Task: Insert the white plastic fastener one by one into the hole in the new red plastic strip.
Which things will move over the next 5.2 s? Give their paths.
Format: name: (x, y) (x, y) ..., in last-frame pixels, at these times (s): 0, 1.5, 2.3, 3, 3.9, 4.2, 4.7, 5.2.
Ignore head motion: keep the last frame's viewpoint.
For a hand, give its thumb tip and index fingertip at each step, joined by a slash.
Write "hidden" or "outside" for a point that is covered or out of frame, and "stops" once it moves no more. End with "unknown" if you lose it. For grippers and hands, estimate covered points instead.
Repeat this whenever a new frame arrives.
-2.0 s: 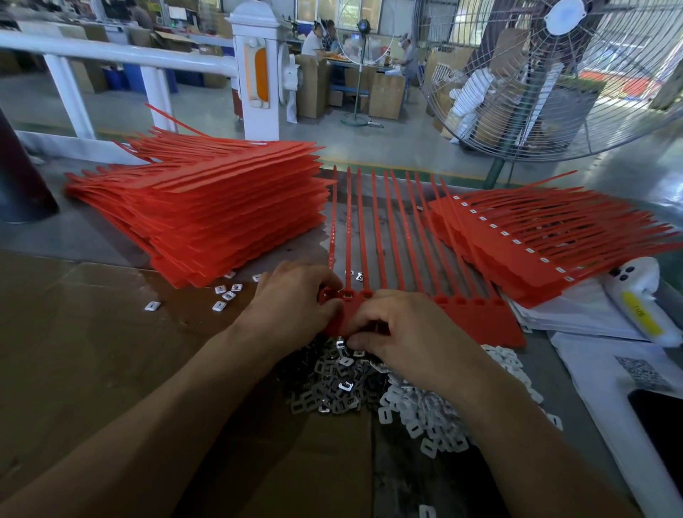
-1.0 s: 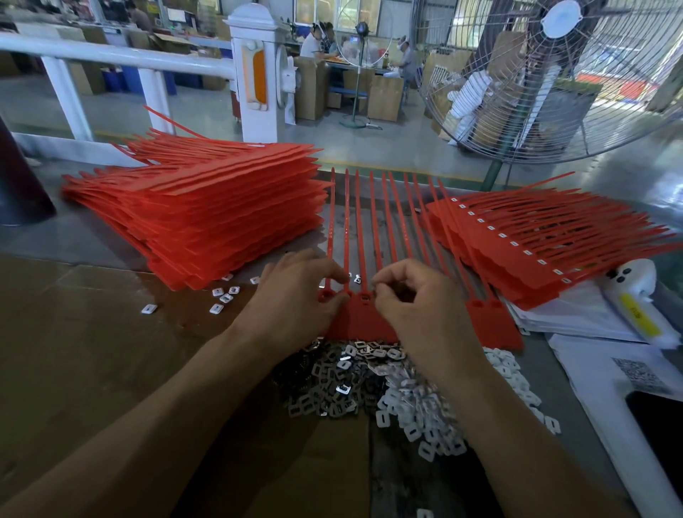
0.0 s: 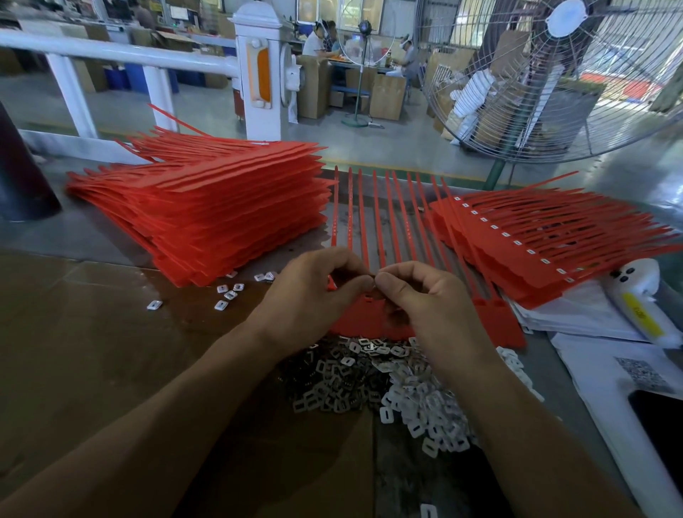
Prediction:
red plastic seal strip: (369, 318) (392, 310) (391, 311) (406, 279) (407, 282) (366, 313) (382, 316) (382, 316)
small metal fastener: (375, 278) (404, 297) (405, 296) hidden hidden hidden hidden hidden
small metal fastener: hidden hidden hidden hidden (367, 333) (373, 301) (378, 290) (375, 277)
left hand: (373, 278)/(373, 284) (351, 298)/(353, 278) (351, 298)/(352, 278) (351, 298)/(353, 278) (351, 299)/(353, 278) (353, 295)/(353, 275) (376, 297)/(380, 286) (373, 277)/(376, 287)
right hand: (379, 275)/(373, 280) (404, 296)/(403, 289) (413, 295)/(403, 286) (359, 331)/(355, 327) (362, 328)/(367, 334) (375, 305)/(370, 305) (380, 288)/(378, 280) (383, 276)/(376, 275)

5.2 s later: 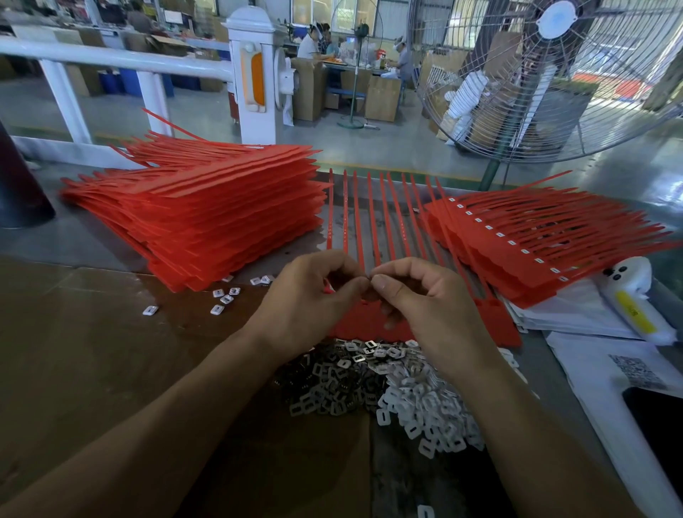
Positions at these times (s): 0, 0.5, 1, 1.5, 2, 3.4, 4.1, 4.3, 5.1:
red plastic seal strip: (368, 320) (368, 320) (402, 312) (400, 314) (402, 313) (404, 294) (376, 321) stops
small metal fastener: (370, 279) (384, 273) (423, 298) (418, 299) (422, 300) hidden hidden hidden hidden
small metal fastener: hidden hidden hidden hidden hidden (352, 359) (375, 288) (375, 291) (378, 280)
left hand: (369, 279)/(371, 289) (363, 269)/(365, 286) (351, 298)/(351, 287) (351, 300)/(350, 286) (351, 300)/(350, 286) (348, 298)/(351, 285) (366, 290)/(374, 278) (371, 297)/(381, 284) (372, 288)/(375, 272)
right hand: (378, 278)/(371, 277) (387, 276)/(384, 267) (422, 298)/(421, 293) (419, 298)/(420, 292) (429, 296)/(421, 287) (348, 358)/(352, 353) (381, 287)/(373, 288) (377, 292)/(370, 294) (381, 276)/(371, 290)

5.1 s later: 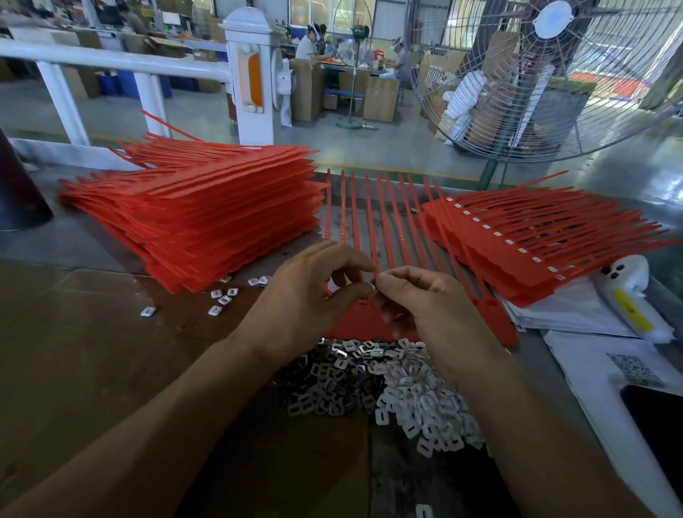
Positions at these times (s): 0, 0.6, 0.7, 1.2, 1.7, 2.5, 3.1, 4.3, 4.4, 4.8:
red plastic seal strip: (368, 323) (368, 323) (368, 323) (368, 323) (368, 323) (404, 312) (404, 312) (395, 311) (369, 314) (397, 289)
small metal fastener: (375, 280) (369, 273) (370, 271) (371, 274) (372, 278) (436, 297) (435, 299) hidden hidden hidden
left hand: (369, 287)/(372, 272) (369, 279)/(369, 270) (368, 279)/(368, 270) (370, 280)/(369, 271) (368, 284)/(369, 272) (344, 300)/(350, 289) stops
right hand: (378, 276)/(368, 289) (376, 274)/(370, 268) (376, 273)/(371, 269) (378, 272)/(371, 270) (380, 272)/(374, 287) (439, 288)/(440, 307) (439, 294)/(441, 311) (414, 286)/(413, 291) (379, 309)/(379, 310) (356, 342)/(366, 341)

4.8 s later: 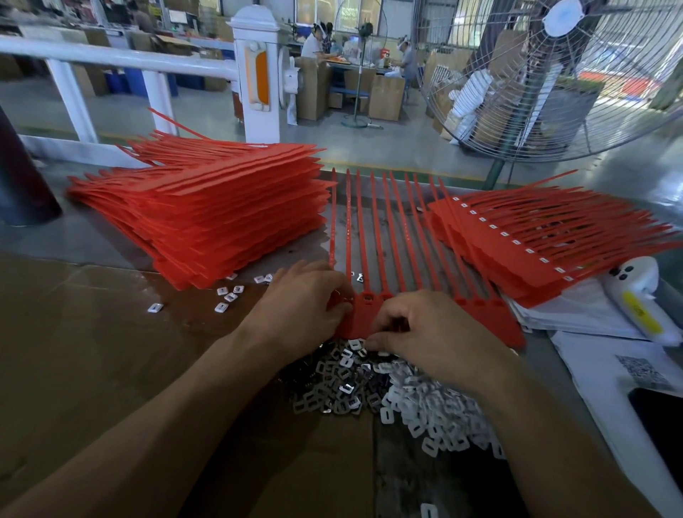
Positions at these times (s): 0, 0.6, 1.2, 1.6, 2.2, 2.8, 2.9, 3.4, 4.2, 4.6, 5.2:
red plastic seal strip: (403, 288) (376, 318) stops
small metal fastener: (365, 346) (372, 294) (376, 285) (372, 282) (374, 275) (373, 275) (373, 275) stops
left hand: (352, 298)/(354, 286) (364, 294)/(367, 287) (377, 283)/(374, 294) (365, 275)/(369, 291) (367, 271)/(371, 282) (369, 275)/(373, 281) (367, 275)/(373, 281) (364, 276)/(370, 283) (364, 278)/(371, 284) (349, 285)/(369, 289) (364, 272)/(367, 285)
right hand: (362, 341)/(372, 341) (375, 286)/(373, 301) (383, 271)/(373, 286) (373, 285)/(366, 272) (378, 277)/(376, 268) stops

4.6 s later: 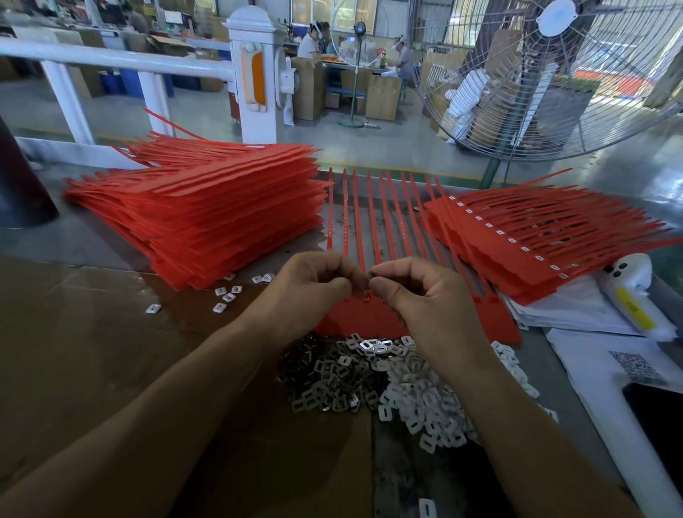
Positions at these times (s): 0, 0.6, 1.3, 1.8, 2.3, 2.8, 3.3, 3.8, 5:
red plastic seal strip: (376, 318) (376, 318) (407, 309) (407, 310) (406, 310) (407, 310) (407, 309) (373, 313) (401, 278)
small metal fastener: (369, 278) (366, 277) (438, 270) (461, 296) (455, 298) stops
left hand: (346, 284)/(366, 288) (361, 271)/(364, 284) (355, 284)/(357, 281) (353, 297)/(355, 285) stops
right hand: (372, 280)/(371, 273) (371, 276)/(368, 270) (442, 262)/(441, 272) (461, 288)/(461, 302) (453, 292)/(457, 305) (454, 294)/(460, 299) (465, 290)/(462, 296) (383, 321)/(384, 321) (359, 323)/(362, 323)

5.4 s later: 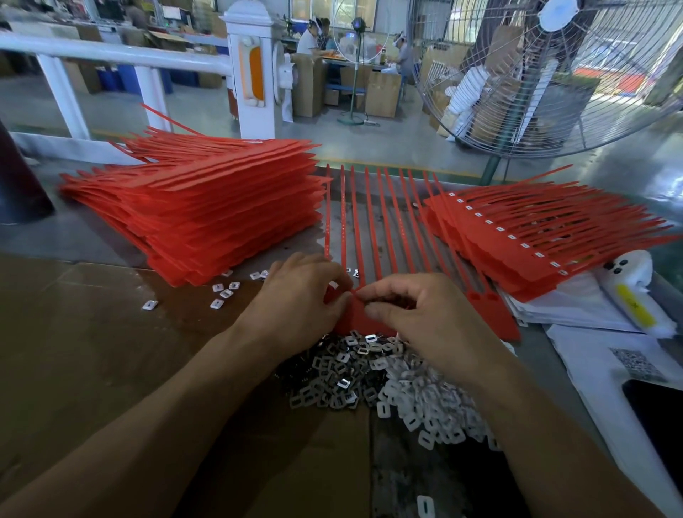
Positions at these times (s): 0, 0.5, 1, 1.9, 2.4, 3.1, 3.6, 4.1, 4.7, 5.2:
red plastic seal strip: (363, 318) (373, 318) (373, 318) (373, 318) (410, 309) (411, 307) (407, 307) (406, 307) (407, 308) (376, 315)
small metal fastener: (357, 298) (372, 281) (382, 280) (411, 268) (479, 283) (474, 298) (468, 296) (466, 296) hidden hidden
left hand: (354, 289)/(355, 280) (375, 291)/(376, 276) (379, 286)/(378, 274) (373, 284)/(366, 286) (375, 298)/(365, 298) (365, 292)/(356, 295) (362, 291)/(352, 294) (359, 290)/(350, 293) (359, 286)/(351, 293) (368, 277)/(360, 287)
right hand: (364, 309)/(354, 296) (378, 279)/(376, 287) (381, 275)/(374, 286) (414, 263)/(413, 270) (484, 272)/(478, 284) (472, 288)/(474, 301) (466, 288)/(469, 303) (464, 291)/(467, 296) (465, 274)/(464, 285) (378, 286)/(375, 281)

